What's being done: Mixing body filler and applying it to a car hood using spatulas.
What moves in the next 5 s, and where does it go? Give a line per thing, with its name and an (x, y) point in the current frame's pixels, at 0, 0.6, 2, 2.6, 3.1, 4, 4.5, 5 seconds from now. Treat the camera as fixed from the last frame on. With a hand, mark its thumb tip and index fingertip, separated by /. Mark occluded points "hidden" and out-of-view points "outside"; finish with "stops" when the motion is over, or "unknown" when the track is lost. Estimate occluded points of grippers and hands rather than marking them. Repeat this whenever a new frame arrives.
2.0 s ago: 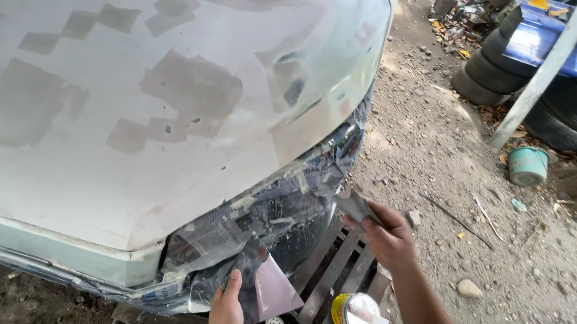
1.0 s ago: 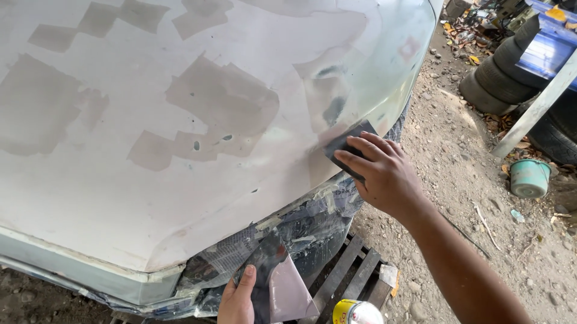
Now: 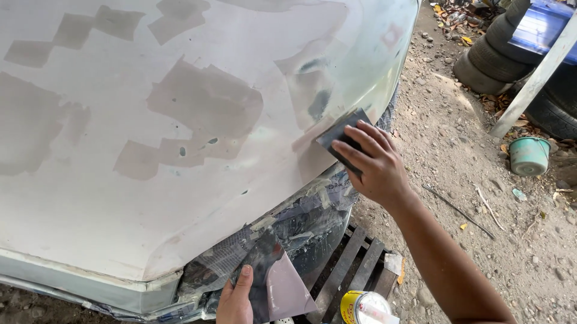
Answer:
metal filler spatula: (344, 137) (349, 168) (370, 162) (339, 67) (335, 69) (344, 246) (341, 235) (346, 257)
metal filler spatula with red spot: (272, 279) (278, 280) (282, 269) (273, 263) (278, 269) (309, 232) (313, 247) (321, 253)
left hand: (243, 266)/(246, 263) (251, 264)/(254, 257) (254, 257)/(257, 254) (248, 257)/(249, 259) (253, 263)/(251, 264) (282, 221)/(292, 212) (317, 248)/(319, 226) (293, 237)/(300, 230)
right hand: (345, 160)/(335, 146) (348, 183)/(337, 171) (370, 177)/(363, 161) (363, 70)/(334, 63) (359, 73)/(330, 70) (358, 279)/(343, 252) (342, 272)/(338, 248) (361, 299)/(347, 274)

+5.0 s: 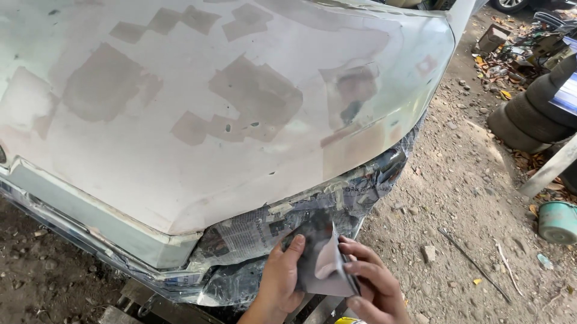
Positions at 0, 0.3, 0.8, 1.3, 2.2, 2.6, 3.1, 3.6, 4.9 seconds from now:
metal filler spatula: (343, 259) (341, 291) (309, 269) (392, 238) (278, 111) (265, 113) (269, 128) (262, 128) (300, 120)
metal filler spatula with red spot: (320, 257) (294, 249) (271, 235) (273, 235) (216, 218) (176, 193) (154, 183) (170, 187) (199, 183)
left hand: (298, 235)/(305, 232) (266, 234)/(276, 232) (245, 241)/(255, 224) (240, 233)/(251, 223) (172, 227)/(187, 217) (133, 195)/(155, 188) (112, 181)/(138, 177) (131, 181)/(151, 178) (162, 176)/(180, 174)
right hand: (350, 301)/(341, 275) (349, 306)/(335, 283) (311, 305)/(303, 282) (400, 245)/(402, 219) (294, 130)/(266, 126) (278, 129)/(252, 126) (286, 144)/(254, 139) (272, 146)/(247, 143) (314, 131)/(284, 136)

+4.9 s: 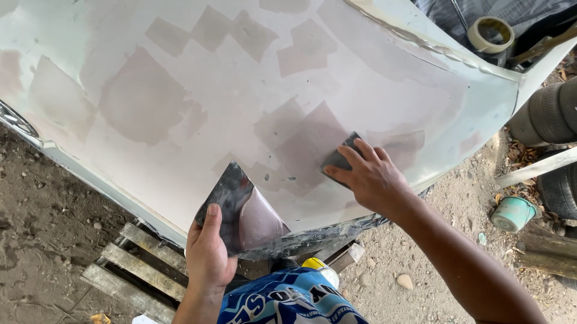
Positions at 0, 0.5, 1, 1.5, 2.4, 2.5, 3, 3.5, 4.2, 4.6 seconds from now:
metal filler spatula: (345, 159) (371, 110) (386, 72) (386, 79) (308, 213) (297, 211) (228, 234) (195, 253) (161, 160) (153, 172)
metal filler spatula with red spot: (241, 212) (264, 200) (268, 192) (277, 191) (259, 197) (245, 200) (205, 219) (176, 215) (133, 163) (100, 178)
left hand: (210, 204)/(223, 194) (234, 193)/(245, 186) (241, 185)/(250, 179) (253, 182)/(258, 178) (230, 189)/(247, 182) (218, 192)/(235, 186) (193, 230)/(202, 205) (146, 201)/(168, 197) (98, 159)/(120, 156) (63, 162)/(92, 165)
right hand: (356, 177)/(325, 169) (382, 129)/(356, 113) (406, 89)/(378, 74) (405, 91)/(376, 80) (312, 234)/(297, 206) (303, 236)/(289, 208) (223, 268)/(211, 244) (199, 281)/(190, 248) (178, 178)/(164, 151) (173, 169)/(158, 155)

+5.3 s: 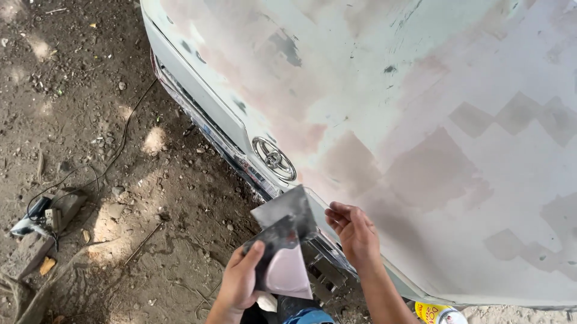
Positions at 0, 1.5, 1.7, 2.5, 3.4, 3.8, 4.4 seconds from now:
metal filler spatula: (287, 212) (290, 119) (283, 122) (276, 120) (285, 128) (289, 120) (356, 98)
metal filler spatula with red spot: (279, 259) (245, 151) (241, 130) (238, 115) (248, 129) (250, 122) (318, 132)
left hand: (260, 242)/(273, 243) (210, 139)/(223, 144) (222, 109)/(232, 118) (239, 88)/(247, 99) (246, 105)/(250, 114) (250, 95)/(258, 108) (308, 95)/(325, 111)
right hand: (360, 211)/(344, 204) (319, 199)/(326, 175) (430, 201)/(472, 217) (325, 89)/(373, 109) (420, 163)/(460, 191) (337, 87)/(389, 87) (282, 169)/(287, 162)

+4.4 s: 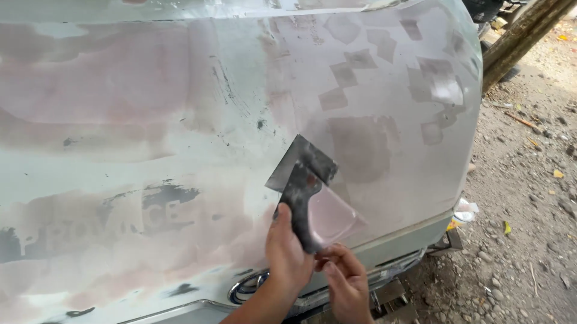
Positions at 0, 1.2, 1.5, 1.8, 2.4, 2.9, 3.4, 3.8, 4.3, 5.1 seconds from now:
metal filler spatula: (303, 165) (323, 215) (320, 220) (306, 238) (355, 273) (352, 273) (337, 243) (307, 226) (287, 248) (300, 250)
metal filler spatula with red spot: (318, 209) (409, 260) (396, 272) (392, 264) (387, 268) (386, 273) (407, 267) (362, 272) (359, 129) (373, 162)
left hand: (280, 205)/(299, 195) (322, 243)/(315, 226) (312, 246)/(301, 215) (272, 238)/(287, 222) (336, 257)/(343, 249) (338, 256)/(345, 249) (318, 235)/(324, 225) (288, 230)/(289, 214) (261, 243)/(265, 232) (275, 242)/(283, 233)
right hand: (329, 261)/(322, 252) (449, 281)/(429, 237) (439, 293)/(399, 250) (443, 270)/(403, 244) (408, 297)/(396, 260) (385, 321)/(386, 268) (402, 295)/(406, 262) (360, 293)/(351, 270) (379, 136)/(360, 121) (382, 182)/(370, 159)

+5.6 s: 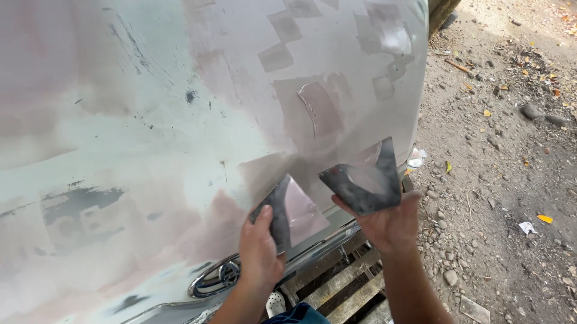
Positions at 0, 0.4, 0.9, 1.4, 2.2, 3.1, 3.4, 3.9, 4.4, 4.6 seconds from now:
metal filler spatula: (288, 214) (305, 217) (290, 200) (241, 222) (248, 218) (234, 211) (234, 211) (246, 207) (243, 213) (240, 215)
metal filler spatula with red spot: (364, 181) (340, 217) (328, 206) (318, 110) (320, 153) (318, 96) (308, 93) (311, 136) (326, 101) (312, 83)
left hand: (265, 209)/(270, 204) (284, 213)/(289, 198) (269, 203)/(274, 187) (212, 229)/(214, 211) (225, 217)/(229, 199) (207, 218)/(211, 200) (208, 219)/(214, 200) (219, 211)/(226, 195) (216, 218)/(221, 201) (216, 219)/(222, 201)
right hand: (418, 192)/(375, 141) (356, 237)/(341, 207) (328, 245)/(320, 221) (336, 121)/(316, 99) (327, 175)/(313, 150) (335, 100)/(313, 88) (330, 101)/(308, 91) (318, 162)/(301, 140) (340, 106)/(322, 98) (335, 83)/(311, 80)

